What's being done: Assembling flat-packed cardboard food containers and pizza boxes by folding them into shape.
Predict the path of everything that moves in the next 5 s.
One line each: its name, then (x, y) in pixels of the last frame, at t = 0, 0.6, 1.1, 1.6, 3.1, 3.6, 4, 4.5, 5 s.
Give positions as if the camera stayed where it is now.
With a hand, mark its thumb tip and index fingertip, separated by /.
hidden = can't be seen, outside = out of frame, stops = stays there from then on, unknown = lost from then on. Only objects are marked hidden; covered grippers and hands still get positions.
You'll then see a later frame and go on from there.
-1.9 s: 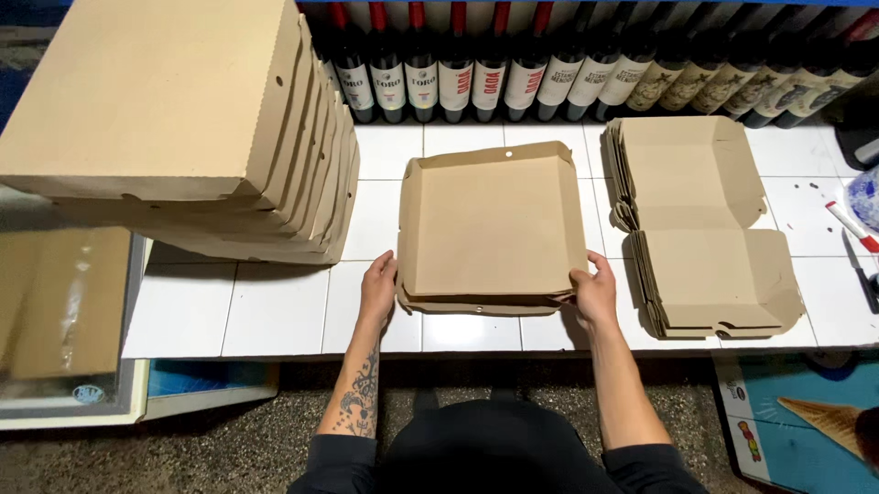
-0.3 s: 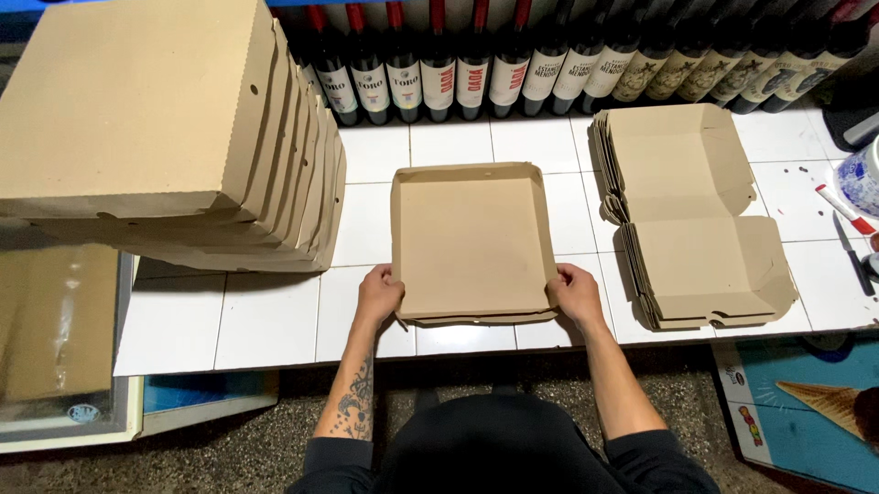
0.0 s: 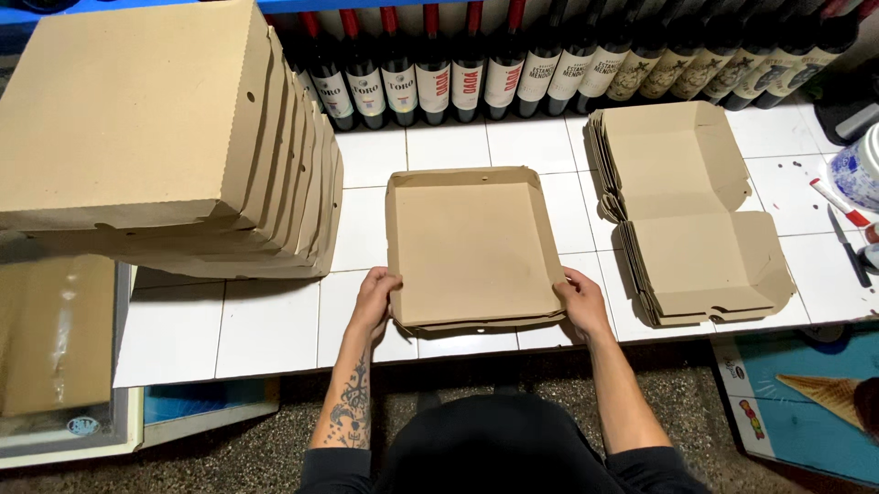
stack of square cardboard trays: (474, 248) (467, 249) (505, 232) (515, 221) (512, 200) stops
stack of cardboard clamshell containers: (688, 213) (688, 213) (688, 213) (688, 213) (688, 213) (688, 213) (688, 213) (706, 213) (781, 212)
left hand: (397, 282)/(397, 276) (420, 299)/(413, 280) (477, 293)/(475, 303) (437, 288)/(436, 289) (475, 268)/(485, 255) (564, 307)/(579, 299) (646, 296)/(610, 273) (647, 275)/(619, 255) (698, 280)/(683, 259)
right hand: (557, 284)/(553, 269) (593, 252)/(593, 247) (575, 302)/(589, 282) (594, 283)/(597, 266) (759, 330)/(750, 319) (765, 352)/(761, 345) (812, 329)/(813, 321) (766, 263)/(754, 250) (817, 271)/(797, 258)

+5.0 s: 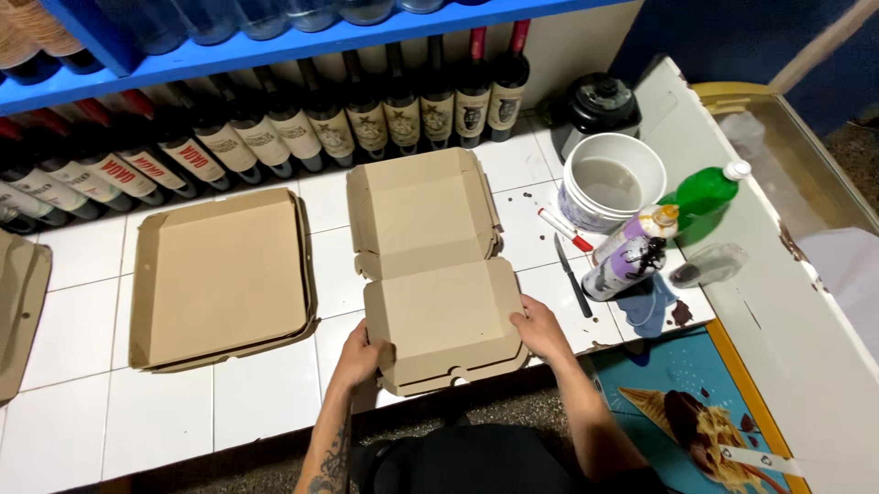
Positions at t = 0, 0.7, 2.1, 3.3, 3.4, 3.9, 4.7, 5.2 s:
stack of square cardboard trays: (222, 280) (222, 280) (310, 255) (341, 235) stops
stack of cardboard clamshell containers: (434, 269) (469, 256) (395, 260) stops
left hand: (383, 346)/(385, 320) (424, 317)/(411, 304) (230, 328)/(225, 312) (31, 478)/(35, 463) outside/(1, 490) outside outside outside
right hand: (511, 315)/(506, 299) (549, 303)/(561, 283) (353, 332)/(381, 305) (237, 394)/(234, 391) (205, 415)/(200, 411) outside outside outside

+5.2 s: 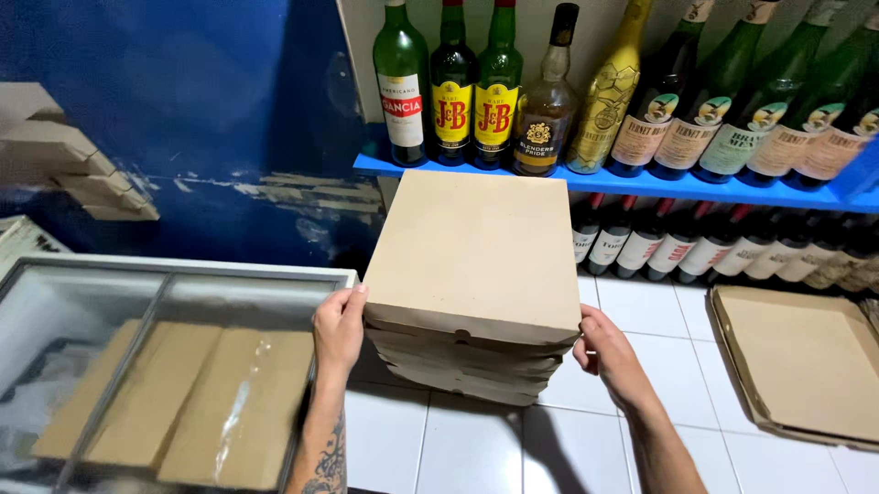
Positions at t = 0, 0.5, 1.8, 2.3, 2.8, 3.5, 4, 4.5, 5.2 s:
cardboard pizza box lid: (475, 251) (485, 253) (662, 466) (693, 456) (674, 338) (636, 309) (636, 332) stops
left hand: (360, 287)/(359, 314) (358, 315)/(365, 312) outside outside/(581, 464) (596, 340)/(574, 314) (576, 370)/(559, 347) (572, 468)/(558, 449) (581, 487)/(563, 464) outside
right hand: (583, 318)/(560, 310) (604, 359)/(591, 324) outside outside (776, 364)/(782, 343) (731, 374)/(739, 341) outside/(742, 478) outside outside

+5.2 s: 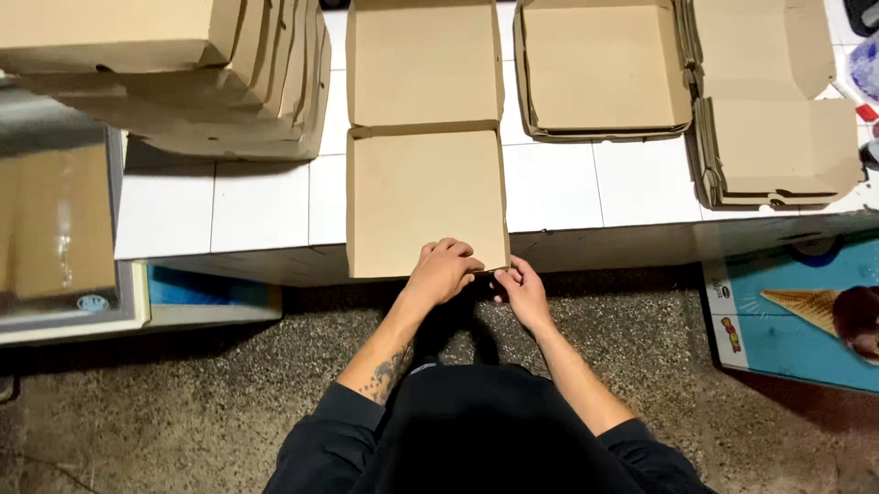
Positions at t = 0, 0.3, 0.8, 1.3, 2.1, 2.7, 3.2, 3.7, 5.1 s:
cardboard pizza box base: (426, 202) (426, 199) (426, 201) (425, 201) (424, 212) (419, 237) (426, 200) stops
left hand: (473, 278)/(479, 270) (473, 276)/(477, 272) (475, 274)/(476, 272) (486, 276)/(489, 275) (459, 294)/(475, 295) (381, 323)/(388, 327) (377, 242)/(378, 229) (477, 275)/(481, 268) (484, 268)/(484, 272)
right hand: (496, 273)/(504, 259) (492, 275)/(501, 259) (498, 273)/(502, 259) (496, 275)/(503, 257) (510, 248)/(507, 240) (528, 233)/(527, 219) (507, 266)/(515, 243) (496, 266)/(505, 244) (488, 274)/(503, 241)

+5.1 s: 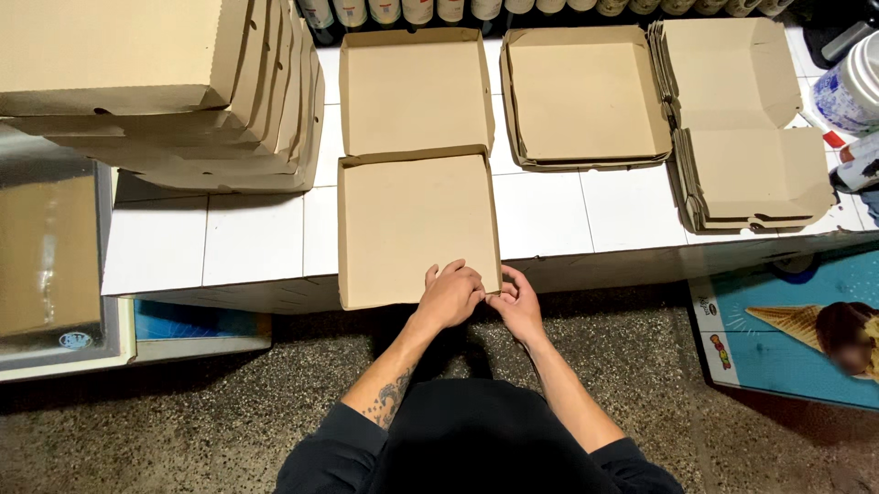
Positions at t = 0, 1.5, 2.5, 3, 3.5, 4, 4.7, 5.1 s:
cardboard pizza box base: (418, 228) (446, 252) (425, 230) (428, 230) (435, 256) (429, 247) (417, 231) (415, 230)
left hand: (480, 294)/(480, 298) (392, 324)/(394, 324) (474, 304)/(481, 300) (476, 303)/(482, 300) (457, 344)/(468, 347) (355, 321)/(365, 318) (471, 302)/(476, 296) (471, 303)/(473, 302)
right hand: (484, 300)/(498, 267) (531, 271)/(537, 259) (495, 298)/(506, 269) (506, 299)/(508, 269) (522, 265)/(533, 245) (509, 281)/(515, 263) (492, 296)/(497, 267) (484, 301)/(497, 267)

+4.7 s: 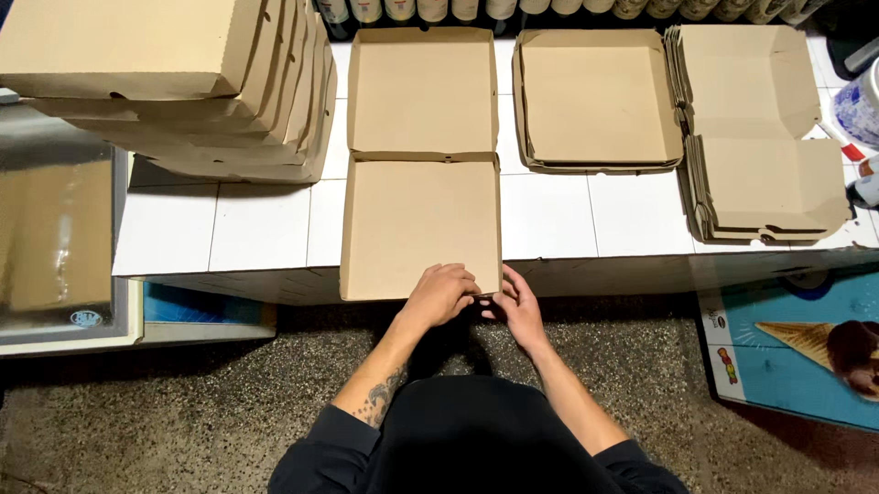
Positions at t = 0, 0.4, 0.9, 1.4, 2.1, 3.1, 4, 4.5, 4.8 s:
cardboard pizza box base: (422, 226) (419, 226) (420, 234) (420, 260) (415, 257) (446, 274) (504, 204) (550, 173) (572, 148)
left hand: (472, 301)/(477, 294) (472, 301)/(474, 300) (464, 315)/(470, 314) (413, 348)/(413, 351) (351, 341)/(360, 329) (380, 360)/(366, 331) (421, 255)/(429, 223) (464, 225)/(471, 197) (490, 205)/(496, 175)
right hand: (493, 295)/(500, 266) (485, 299)/(500, 266) (513, 284)/(510, 268) (512, 255)/(538, 234) (518, 281)/(512, 276) (542, 274)/(528, 266) (579, 261)/(588, 230) (629, 241)/(645, 193) (656, 208)/(661, 166)

